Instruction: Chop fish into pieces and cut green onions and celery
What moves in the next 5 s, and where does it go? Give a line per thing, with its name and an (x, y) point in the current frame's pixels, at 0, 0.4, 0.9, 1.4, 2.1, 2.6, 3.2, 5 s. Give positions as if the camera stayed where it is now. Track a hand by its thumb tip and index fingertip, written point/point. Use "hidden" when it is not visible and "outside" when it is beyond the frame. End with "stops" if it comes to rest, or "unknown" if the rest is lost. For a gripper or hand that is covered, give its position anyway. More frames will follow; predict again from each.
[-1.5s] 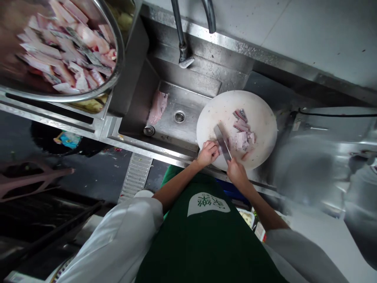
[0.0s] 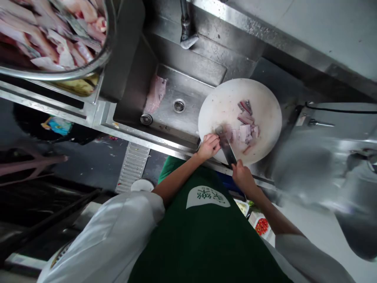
steel cleaver: (228, 151) (228, 129) (221, 132) (233, 141) (216, 134) (219, 128) (217, 148) (264, 159)
small fish section: (219, 140) (217, 144) (215, 141) (215, 143) (212, 140) (213, 141) (213, 153) hidden
bunch of cut fish strips: (246, 127) (246, 127) (246, 127) (246, 127) (246, 127) (246, 127) (246, 127) (251, 138)
left hand: (188, 139)/(190, 139) (183, 138)/(184, 137) (184, 146)/(184, 143) (181, 144)/(181, 142) (181, 145)/(182, 143) (187, 146)/(188, 145) (183, 146)/(185, 145) (214, 137)/(216, 123)
right hand: (200, 155)/(200, 155) (199, 143)/(199, 142) (194, 145)/(195, 145) (203, 155)/(203, 154) (190, 147)/(190, 147) (193, 145)/(193, 143) (192, 163)/(191, 162) (204, 143)/(202, 143)

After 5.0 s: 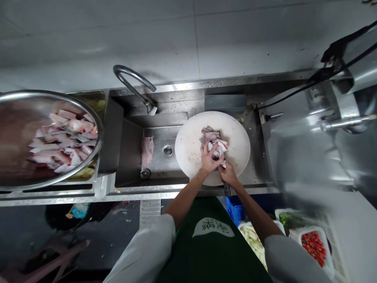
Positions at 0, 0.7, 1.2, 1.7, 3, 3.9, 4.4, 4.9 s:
steel cleaver: (221, 160) (153, 151) (76, 115) (197, 186) (179, 147) stops
large steel bowl of fish strips: (44, 140) (44, 140) (44, 140) (44, 140) (44, 140) outside outside (127, 199)
bunch of cut fish strips: (214, 145) (110, 142) (51, 127) hidden hidden hidden hidden hidden
dark-skinned fish strip: hidden (171, 131) (171, 131) (171, 131) (147, 146) hidden hidden hidden
left hand: (194, 154)/(189, 142) (139, 149)/(128, 136) (18, 142)/(17, 135) (124, 132)/(131, 130) outside outside outside (82, 214)/(80, 214)
right hand: (188, 163)/(187, 163) (138, 164)/(139, 163) (62, 138)/(65, 136) (191, 189)/(195, 193) (152, 153)/(159, 152) (51, 143)/(70, 141) unknown

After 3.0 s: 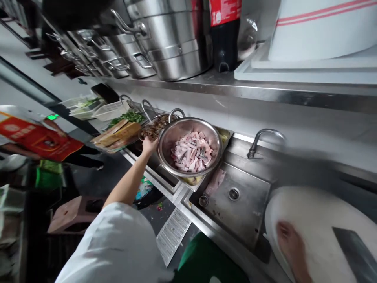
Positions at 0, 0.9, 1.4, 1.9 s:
large steel bowl of fish strips: (190, 147) (169, 150) (215, 200) outside
left hand: (131, 139)/(126, 140) (128, 144)/(120, 145) (158, 181)/(157, 180) (169, 243)/(165, 240)
right hand: (246, 223)/(249, 226) (179, 163)/(184, 167) unknown

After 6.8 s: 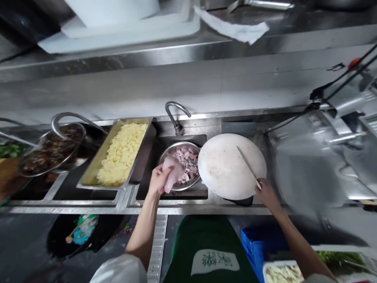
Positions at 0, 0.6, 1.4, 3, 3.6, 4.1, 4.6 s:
steel cleaver: (249, 167) (261, 175) (258, 166) (259, 176) (227, 163) (229, 166) (223, 148)
long fish fillet: (173, 171) (226, 174) (229, 175) (226, 181) (212, 175) (214, 172) (215, 169)
left hand: (146, 164)/(144, 164) (184, 174)/(178, 173) (183, 173)/(182, 171) (179, 173)/(179, 168) (193, 166)/(194, 167) (197, 166)/(198, 169) (174, 162)/(175, 163)
right hand: (228, 184)/(227, 179) (235, 186)/(233, 185) (221, 171)/(218, 173) (224, 180)/(223, 182) (203, 180)/(204, 177) (207, 184)/(205, 182) (200, 166)/(202, 166)

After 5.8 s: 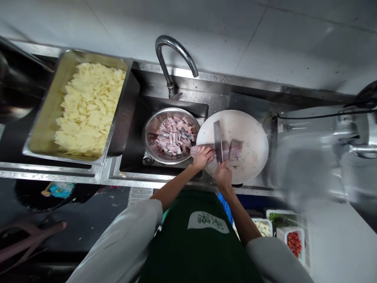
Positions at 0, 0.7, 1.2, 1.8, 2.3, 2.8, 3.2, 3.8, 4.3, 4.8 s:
steel cleaver: (219, 143) (219, 150) (215, 130) (239, 146) (219, 157) (220, 148) (226, 166) (217, 166) (214, 152) (211, 127)
long fish fillet: (212, 152) (211, 151) (211, 151) (231, 155) (243, 157) stops
fish fillet end chunk: hidden hidden hidden hidden (216, 160) (214, 161) (217, 166) (214, 166) (210, 165) (208, 162)
left hand: (183, 152)/(185, 152) (185, 152)/(187, 151) (185, 153)/(186, 152) (194, 148)/(189, 144) (185, 153)/(186, 154) (184, 151)/(184, 148) (183, 153)/(182, 150) (183, 156)/(185, 157) (178, 157)/(180, 158) (175, 155)/(177, 156)
right hand: (190, 164)/(191, 164) (192, 169)/(192, 170) (191, 151)/(191, 150) (213, 158)/(212, 158) (196, 176)/(195, 174) (194, 156)/(194, 156) (203, 177)/(203, 178) (192, 177)/(190, 176) (190, 169)/(191, 168) (187, 143)/(189, 144)

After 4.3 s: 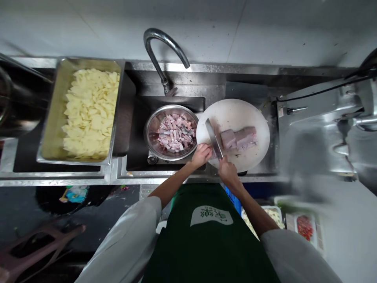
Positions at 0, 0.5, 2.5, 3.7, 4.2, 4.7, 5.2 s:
steel cleaver: (214, 141) (209, 116) (258, 158) (218, 128) (209, 128) (211, 142) (210, 133)
fish fillet end chunk: (211, 153) (208, 149) (226, 139) stops
square fish chunk: (228, 139) (228, 139) hidden (212, 145) (210, 145) (206, 146) (205, 150)
right hand: (193, 160)/(193, 159) (187, 135)/(189, 136) (232, 171)/(228, 175) (194, 147)/(193, 147) (190, 149)/(189, 149) (191, 165)/(191, 163) (189, 145)/(190, 146)

